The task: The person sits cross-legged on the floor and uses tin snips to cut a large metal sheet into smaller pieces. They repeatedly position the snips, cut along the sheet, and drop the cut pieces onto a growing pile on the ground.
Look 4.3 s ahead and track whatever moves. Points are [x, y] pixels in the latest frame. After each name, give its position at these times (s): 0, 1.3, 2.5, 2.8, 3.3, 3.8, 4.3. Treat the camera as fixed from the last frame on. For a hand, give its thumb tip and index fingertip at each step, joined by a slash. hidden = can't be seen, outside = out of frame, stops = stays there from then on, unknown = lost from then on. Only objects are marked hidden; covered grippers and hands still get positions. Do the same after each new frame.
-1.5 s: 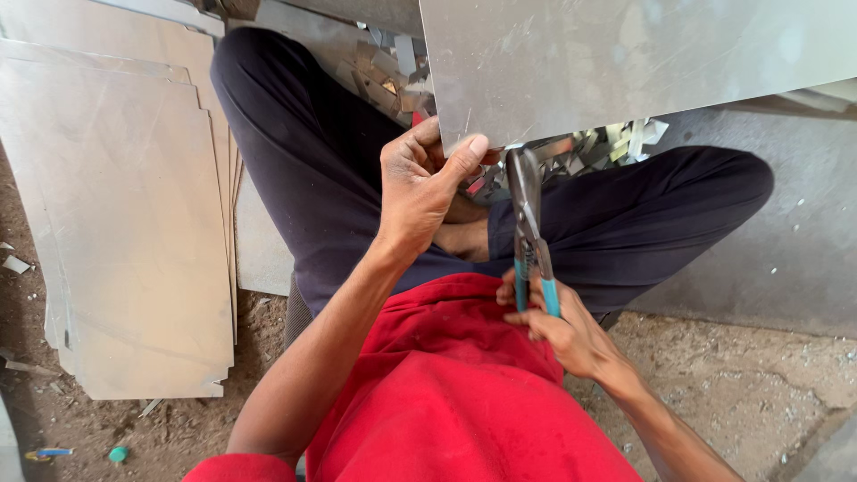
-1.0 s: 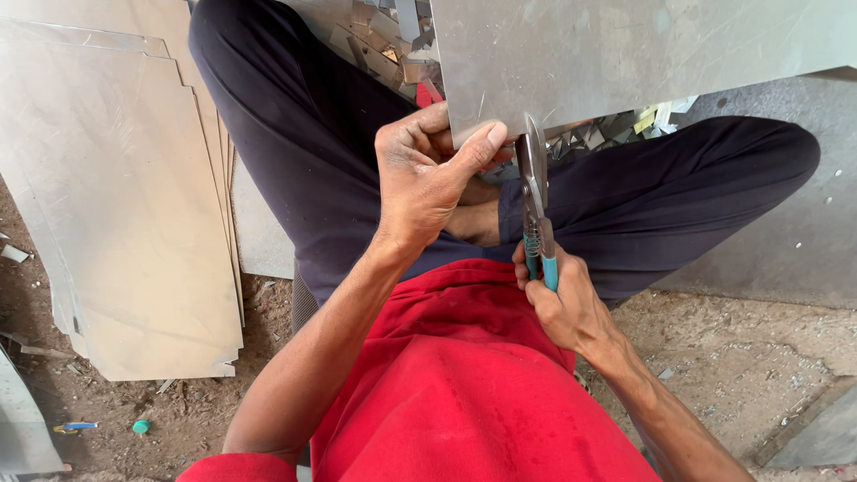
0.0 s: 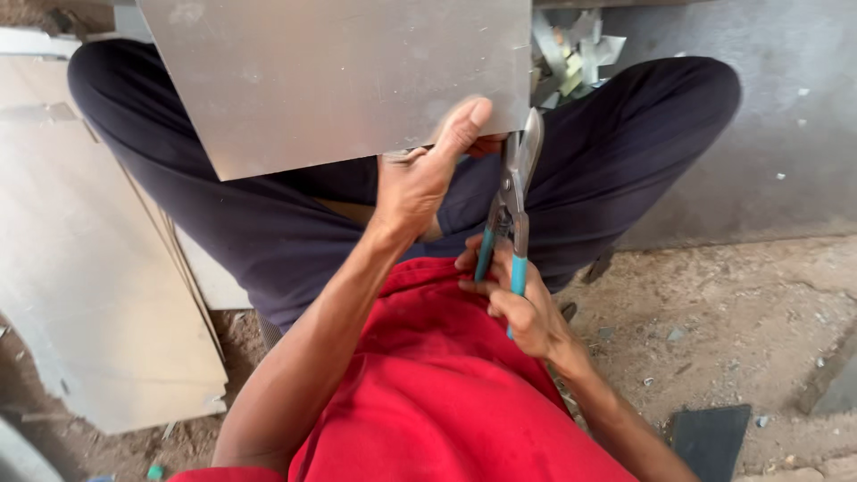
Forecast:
tin snips with teal handles: [510, 208] [515, 180] [460, 140] [478, 131] [459, 165] [480, 170] [554, 193]
large grey metal sheet: [351, 74] [371, 79] [345, 36] [354, 34] [390, 50] [405, 45] [405, 19]
left hand: [479, 115]/[482, 101] [496, 129]/[500, 115] [315, 140]/[262, 80] [320, 140]/[269, 85] [374, 124]/[320, 70] [361, 130]/[347, 87] [405, 101]/[383, 92]
right hand: [499, 296]/[470, 237] [488, 238]/[481, 234] [513, 208]/[471, 178] [527, 194]/[520, 185] [483, 260]/[456, 215] [503, 256]/[484, 231] [552, 279]/[531, 266]

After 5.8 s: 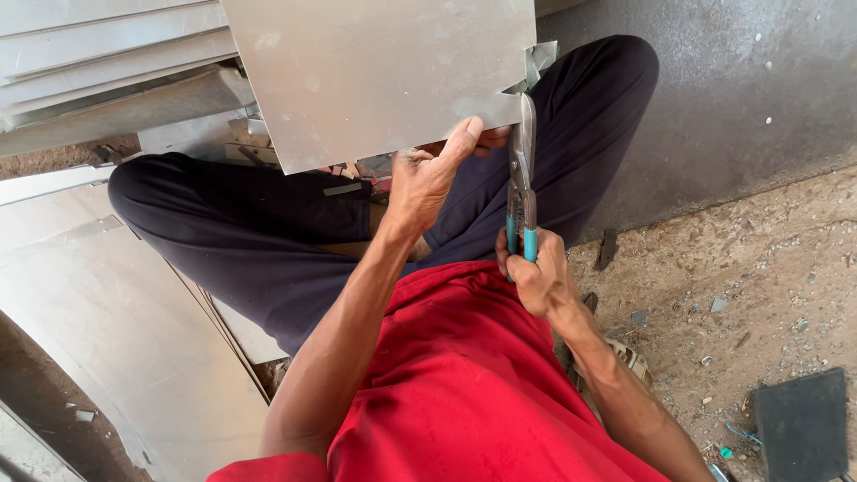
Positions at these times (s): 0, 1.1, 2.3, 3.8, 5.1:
tin snips with teal handles: [521, 185] [484, 234] [480, 221] [365, 154] [476, 200]
large grey metal sheet: [388, 67] [415, 80] outside outside [331, 36]
left hand: [476, 126]/[490, 128] [318, 175]/[318, 160] [379, 44]/[409, 97] [190, 179]/[192, 160] [345, 100]/[374, 108]
right hand: [515, 260]/[503, 253] [519, 294]/[494, 271] [511, 273]/[501, 274] [427, 197]/[402, 183] [509, 260]/[493, 248]

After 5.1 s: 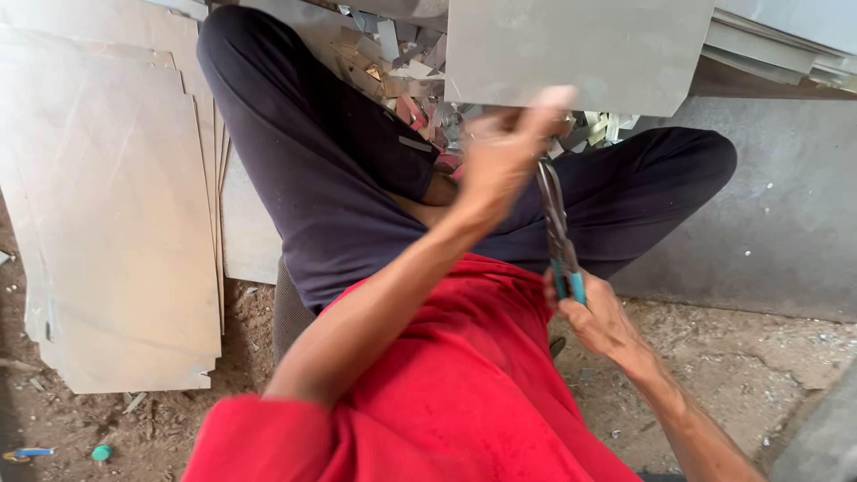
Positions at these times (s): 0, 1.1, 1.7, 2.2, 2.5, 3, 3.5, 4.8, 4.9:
tin snips with teal handles: [560, 238] [560, 203] [594, 210] [575, 214] [537, 232] [483, 177] [490, 178] [594, 206] [590, 206]
large grey metal sheet: [576, 51] [598, 80] [454, 50] [439, 62] [498, 76] [478, 62] [483, 70] [488, 30] [480, 33]
left hand: [554, 105]/[557, 123] [477, 36]/[462, 75] [600, 136]/[602, 126] [599, 124]/[598, 118] [447, 111]/[442, 98] [434, 134]/[407, 76] [439, 141]/[413, 84] [636, 143]/[625, 132] [633, 145]/[621, 133]
right hand: [568, 301]/[552, 285] [588, 266]/[574, 258] [564, 276]/[554, 254] [546, 280]/[529, 264] [557, 306]/[529, 273] [514, 253]/[475, 210] [513, 244]/[504, 241] [557, 265]/[545, 244] [549, 255]/[539, 249]

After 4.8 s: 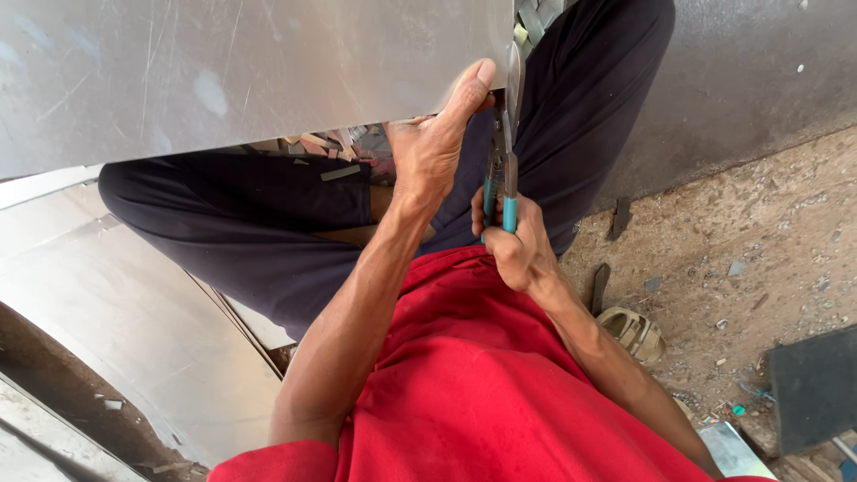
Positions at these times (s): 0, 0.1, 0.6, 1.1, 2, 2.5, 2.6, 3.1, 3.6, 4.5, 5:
tin snips with teal handles: [505, 150] [502, 150] [535, 172] [412, 195] [392, 187] [400, 185] [388, 168] [347, 144] [436, 145] [388, 208] [410, 196]
large grey metal sheet: [254, 64] [254, 69] [291, 73] [241, 142] [96, 373] stops
large grey metal sheet: hidden hidden hidden outside outside outside [269, 4] [247, 11] outside [374, 56] [406, 51]
left hand: [484, 77]/[478, 64] [486, 78]/[478, 65] [444, 112]/[443, 99] [105, 231]/[141, 211] [127, 46]/[109, 77] [204, 197]/[201, 179] [198, 204]/[195, 185] [189, 200]/[169, 220] [97, 46]/[143, 85] [285, 153]/[290, 143] [249, 52]/[276, 98]
right hand: [494, 233]/[476, 214] [483, 224]/[474, 222] [536, 251]/[525, 245] [469, 279]/[445, 274] [431, 257]/[419, 253] [456, 233]/[424, 217] [456, 228]/[427, 212] [417, 168]/[399, 163] [501, 181]/[500, 173] [408, 282]/[397, 267] [432, 263]/[431, 264]

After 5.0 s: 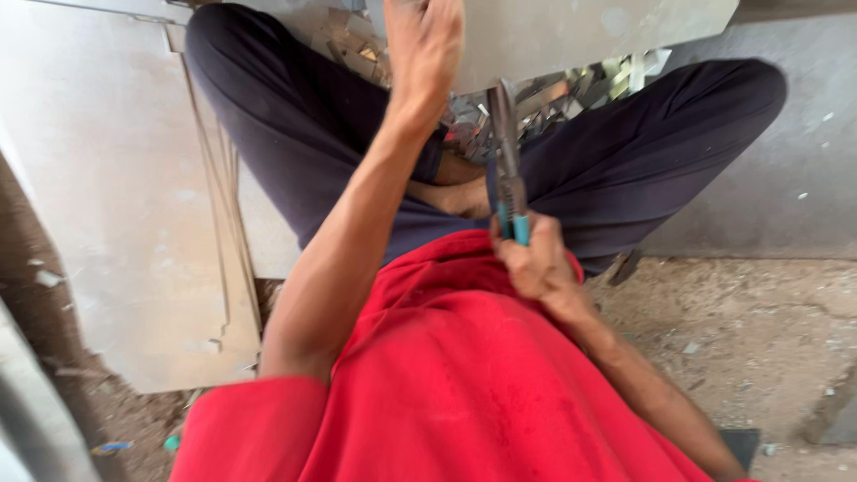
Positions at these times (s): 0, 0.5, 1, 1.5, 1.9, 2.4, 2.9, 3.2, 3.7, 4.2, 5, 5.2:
tin snips with teal handles: [509, 171] [589, 160] [594, 152] [548, 200] [487, 145] [493, 142] [483, 134] [480, 136] [481, 131] [549, 179] [617, 160] [616, 160]
large grey metal sheet: [583, 32] outside [401, 17] [472, 24] [463, 11] [466, 9] [466, 5] [460, 7] [455, 11] [442, 17] [426, 9] [419, 23]
left hand: outside/[438, 25] [608, 69]/[595, 65] [600, 71]/[592, 68] [407, 61]/[397, 75] [404, 101]/[401, 98] [410, 105]/[406, 106] [417, 111]/[412, 113] [419, 112]/[414, 114] [412, 116]/[401, 116] [380, 83]/[381, 78] [648, 94]/[629, 78] [642, 99]/[629, 80]
right hand: [508, 242]/[501, 243] [557, 240]/[534, 215] [566, 234]/[552, 232] [576, 280]/[546, 248] [530, 219]/[490, 186] [528, 208]/[516, 201] [527, 206]/[515, 199] [524, 207]/[514, 198] [522, 203]/[520, 196] [560, 248]/[552, 249] [569, 239]/[554, 196] [575, 244]/[562, 199]

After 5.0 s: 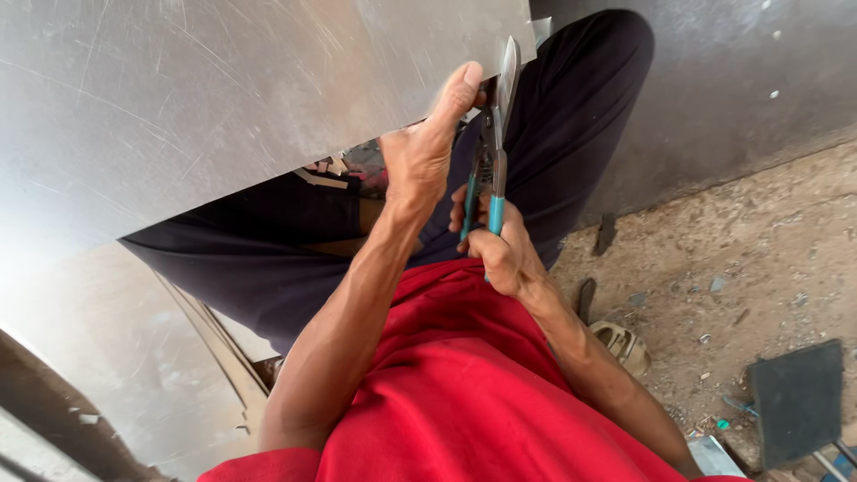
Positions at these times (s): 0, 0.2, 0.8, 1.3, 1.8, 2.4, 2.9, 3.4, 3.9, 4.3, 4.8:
tin snips with teal handles: [494, 145] [492, 146] [491, 141] [458, 146] [455, 142] [511, 167] [492, 144] [542, 161] [481, 177] [327, 190] [335, 183]
large grey metal sheet: [241, 87] [243, 100] [245, 106] [232, 92] [239, 90] [306, 104] [308, 113] [248, 94] [165, 137] [176, 118] [209, 119]
left hand: [471, 81]/[463, 66] [469, 88]/[463, 68] [469, 87]/[464, 74] [408, 83]/[406, 77] [406, 81]/[406, 78] [365, 166]/[352, 164] [361, 175]/[356, 155] [295, 132]/[309, 120] [115, 208]/[149, 185] [176, 199]/[158, 168] [130, 156]/[190, 189]
right hand: [474, 239]/[452, 199] [480, 242]/[459, 201] [474, 235]/[458, 222] [472, 241]/[446, 204] [469, 236]/[455, 228] [566, 230]/[531, 204] [550, 182]/[556, 179] [575, 224]/[572, 231] [510, 238]/[502, 239] [379, 256]/[360, 240] [394, 233]/[389, 237]

